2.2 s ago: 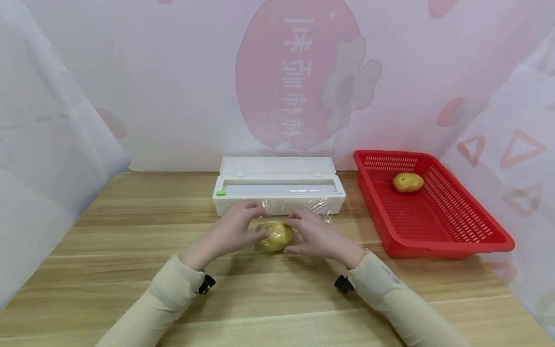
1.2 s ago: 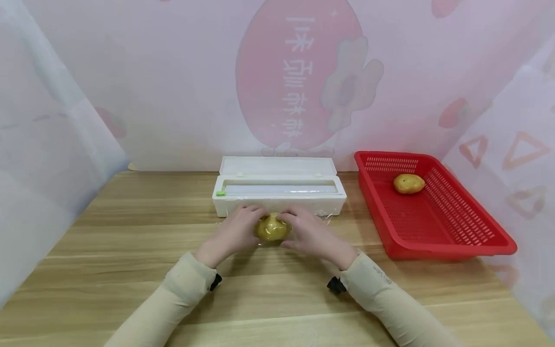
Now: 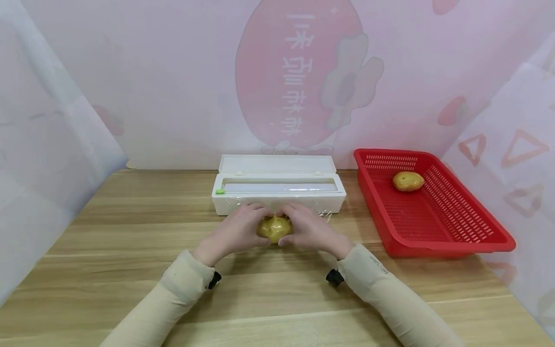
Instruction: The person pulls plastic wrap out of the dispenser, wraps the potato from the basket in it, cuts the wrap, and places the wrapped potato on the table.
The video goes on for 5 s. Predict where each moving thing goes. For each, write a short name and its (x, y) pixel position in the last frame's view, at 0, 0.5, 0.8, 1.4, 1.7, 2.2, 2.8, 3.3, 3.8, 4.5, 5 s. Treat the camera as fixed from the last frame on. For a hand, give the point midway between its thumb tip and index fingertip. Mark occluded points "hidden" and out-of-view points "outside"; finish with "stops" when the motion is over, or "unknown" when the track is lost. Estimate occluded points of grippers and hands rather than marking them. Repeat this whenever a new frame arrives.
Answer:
yellow potato: (274, 228) (275, 228) (275, 228) (272, 227) (272, 224) (273, 216) (272, 212) (270, 213) (270, 208) stops
left hand: (262, 229) (262, 230) (260, 229) (260, 230) (260, 226) (258, 219) (259, 214) (259, 215) (253, 210) stops
right hand: (268, 229) (266, 227) (265, 228) (266, 227) (266, 223) (265, 213) (268, 211) (263, 211) (267, 211) stops

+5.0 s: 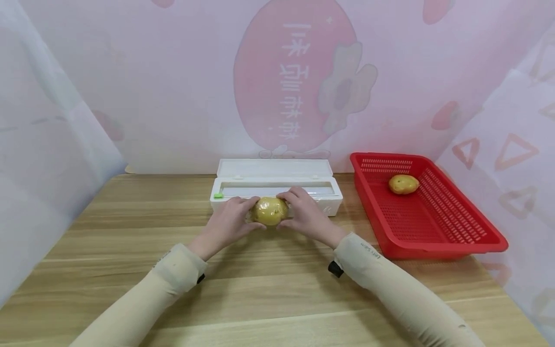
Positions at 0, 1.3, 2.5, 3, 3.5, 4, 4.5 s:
yellow potato: (270, 211) (269, 213) (269, 216) (270, 218) (269, 219) (269, 220) (263, 222)
clear plastic wrap sheet: (271, 206) (271, 208) (271, 211) (271, 212) (269, 215) (269, 217) (266, 219)
left hand: (253, 214) (253, 217) (253, 219) (252, 222) (251, 220) (249, 220) (237, 205)

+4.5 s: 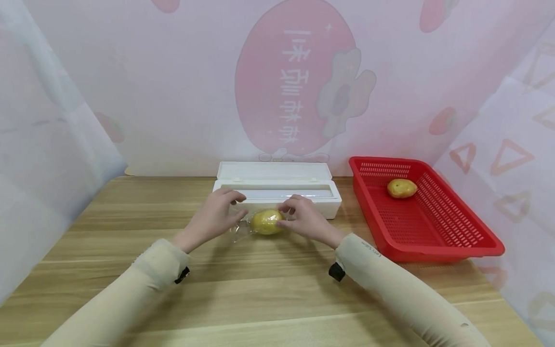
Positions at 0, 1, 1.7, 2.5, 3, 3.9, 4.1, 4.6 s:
clear plastic wrap sheet: (267, 218) (256, 215) stops
green slide cutter: (218, 198) (218, 198) (218, 198) (215, 197) (217, 197) (221, 197) (225, 196) (232, 196)
left hand: (237, 206) (222, 203) stops
right hand: (267, 217) (243, 200) (226, 197) (210, 200) (211, 200) (215, 199) (218, 199) (225, 200)

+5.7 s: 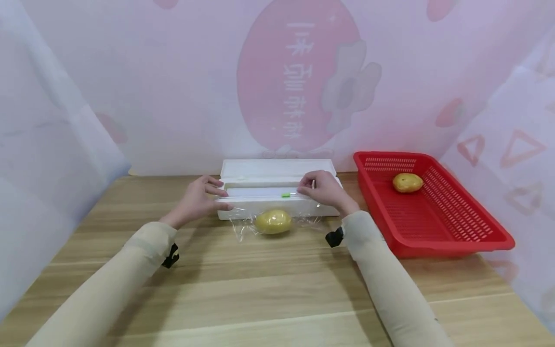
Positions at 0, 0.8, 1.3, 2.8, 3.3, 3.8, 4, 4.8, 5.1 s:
clear plastic wrap sheet: (274, 216) (274, 216) (274, 216) (274, 216) (222, 165) (221, 162) stops
left hand: (221, 201) (220, 201) (219, 197) (218, 183) (217, 188) stops
right hand: (287, 192) (295, 195) (309, 191) (323, 193) (311, 192) (310, 193) (310, 193) (309, 187) (310, 189)

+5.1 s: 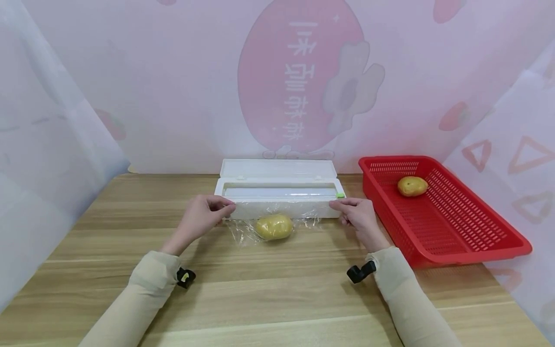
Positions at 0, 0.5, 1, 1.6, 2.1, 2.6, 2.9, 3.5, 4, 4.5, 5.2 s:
clear plastic wrap sheet: (277, 219) (277, 219) (277, 219) (277, 220) (278, 223) (278, 227) (279, 227) (280, 229) (280, 230) (280, 230) (279, 226)
left hand: (226, 208) (226, 208) (225, 210) (225, 212) (225, 220) (222, 221) (226, 231) (228, 235) (230, 237) (231, 235) (233, 220)
right hand: (321, 201) (319, 200) (324, 199) (319, 204) (325, 212) (326, 222) (325, 225) (326, 230) (324, 228) (323, 233) (319, 219)

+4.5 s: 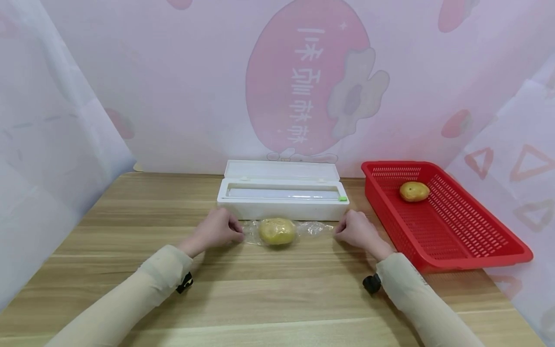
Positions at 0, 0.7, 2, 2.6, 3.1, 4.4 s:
clear plastic wrap sheet: (282, 231) (282, 227) (281, 229) (288, 249) (285, 258) (279, 260)
left hand: (234, 236) (237, 221) (267, 223) (264, 225) (264, 231) (264, 233)
right hand: (325, 235) (322, 222) (276, 219) (265, 226) (267, 232) (265, 234)

